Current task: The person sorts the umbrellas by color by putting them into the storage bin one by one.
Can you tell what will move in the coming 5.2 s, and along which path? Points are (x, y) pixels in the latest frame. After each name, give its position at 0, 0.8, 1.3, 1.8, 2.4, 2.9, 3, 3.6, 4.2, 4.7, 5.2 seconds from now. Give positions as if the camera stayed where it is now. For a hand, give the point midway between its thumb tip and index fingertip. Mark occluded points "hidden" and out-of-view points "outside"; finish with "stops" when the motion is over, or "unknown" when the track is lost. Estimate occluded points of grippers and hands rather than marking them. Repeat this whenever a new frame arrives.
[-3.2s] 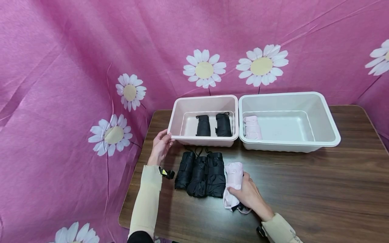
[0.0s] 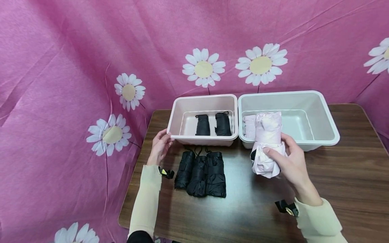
pink folded umbrella: (268, 144) (284, 130) (290, 122) (288, 117) (287, 115) (273, 128) stops
right hand: (275, 143) (293, 128) (299, 120) (299, 115) (298, 113) (304, 115) (302, 115) (287, 116) (234, 157) (224, 174) (222, 178)

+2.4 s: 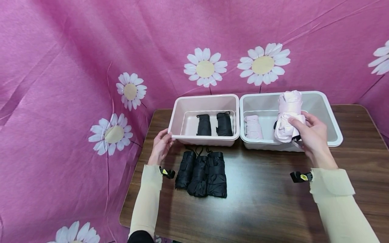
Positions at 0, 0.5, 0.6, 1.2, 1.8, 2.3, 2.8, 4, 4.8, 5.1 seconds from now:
pink folded umbrella: (289, 117) (275, 130) stops
right hand: (300, 114) (306, 116) (305, 116) (290, 117) (235, 157) (225, 174) (223, 179) (226, 184) (229, 180) (229, 180)

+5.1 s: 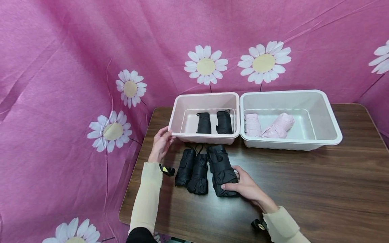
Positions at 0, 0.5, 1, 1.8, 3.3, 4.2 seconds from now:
black folded umbrella: (222, 171) (223, 167) (226, 155) (230, 131) (223, 108) (210, 120)
right hand: (229, 178) (230, 176) (233, 165) (236, 141) (228, 115) (229, 116)

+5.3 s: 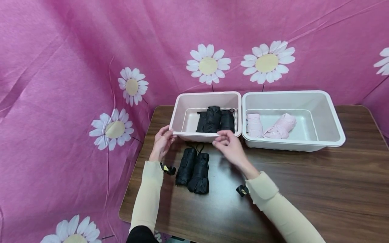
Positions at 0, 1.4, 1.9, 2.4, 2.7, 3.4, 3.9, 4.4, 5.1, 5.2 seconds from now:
black folded umbrella: (200, 173) (200, 173) (201, 174) (202, 174) (204, 174) (203, 171) (200, 168) (199, 163) (209, 138) (212, 136)
right hand: (219, 139) (207, 178) (208, 180) (207, 182) (210, 180) (209, 177) (207, 175) (206, 171) (217, 149) (219, 145)

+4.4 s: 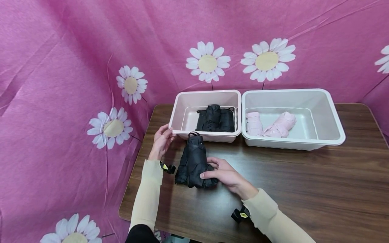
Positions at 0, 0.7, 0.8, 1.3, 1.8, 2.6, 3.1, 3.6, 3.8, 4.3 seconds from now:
black folded umbrella: (198, 162) (209, 137) (211, 134) (220, 124) (227, 114) (228, 111) (220, 117) stops
right hand: (206, 170) (216, 147) (219, 143) (229, 131) (234, 120) (237, 114) (236, 119) (229, 121) (223, 127) (209, 147)

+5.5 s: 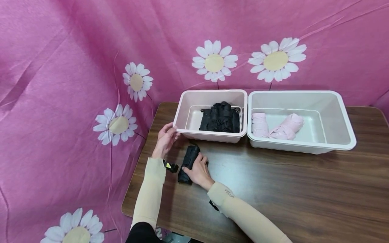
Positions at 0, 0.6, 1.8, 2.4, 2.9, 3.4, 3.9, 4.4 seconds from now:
black folded umbrella: (188, 164) (190, 166) (201, 179) (203, 183) (202, 182) (201, 178) (200, 169) (199, 158)
right hand: (195, 161) (196, 167) (207, 184) (209, 191) (210, 189) (207, 185) (206, 175) (206, 163)

